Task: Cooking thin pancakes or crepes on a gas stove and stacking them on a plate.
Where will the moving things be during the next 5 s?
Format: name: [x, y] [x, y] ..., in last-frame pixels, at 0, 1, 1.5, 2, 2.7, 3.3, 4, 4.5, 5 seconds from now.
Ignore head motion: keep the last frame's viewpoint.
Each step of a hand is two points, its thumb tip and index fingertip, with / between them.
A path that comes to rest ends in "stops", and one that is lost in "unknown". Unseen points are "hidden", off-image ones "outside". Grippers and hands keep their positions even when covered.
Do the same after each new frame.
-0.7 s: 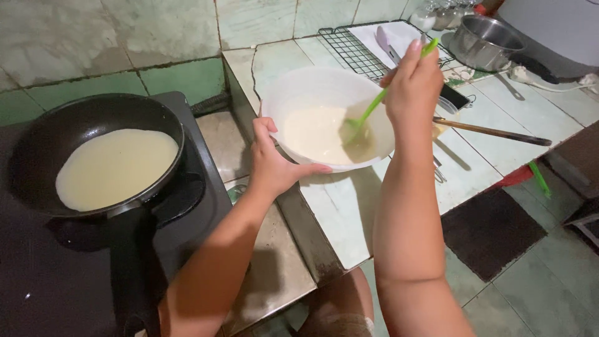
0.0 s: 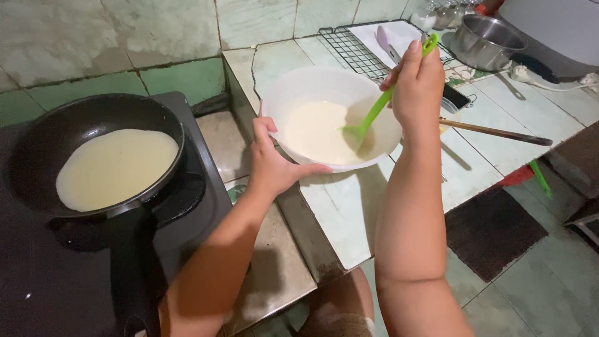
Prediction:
green plastic ladle: [381, 103] [352, 88] [358, 85] [382, 89] [327, 92] [342, 94] [321, 98] [359, 85] [319, 90]
left hand: [327, 165]/[273, 126] [329, 164]/[274, 128] [329, 164]/[275, 126] [329, 164]/[275, 127] [329, 166]/[275, 127] [335, 174]/[283, 130] [331, 172]/[281, 133] [347, 172]/[297, 138] [346, 171]/[294, 149]
right hand: [415, 41]/[405, 60] [389, 49]/[389, 50] [370, 67]/[387, 63] [389, 50]/[402, 53] [325, 84]/[334, 79] [334, 76]/[346, 79] [324, 86]/[325, 87] [368, 52]/[368, 54] [327, 71]/[327, 72]

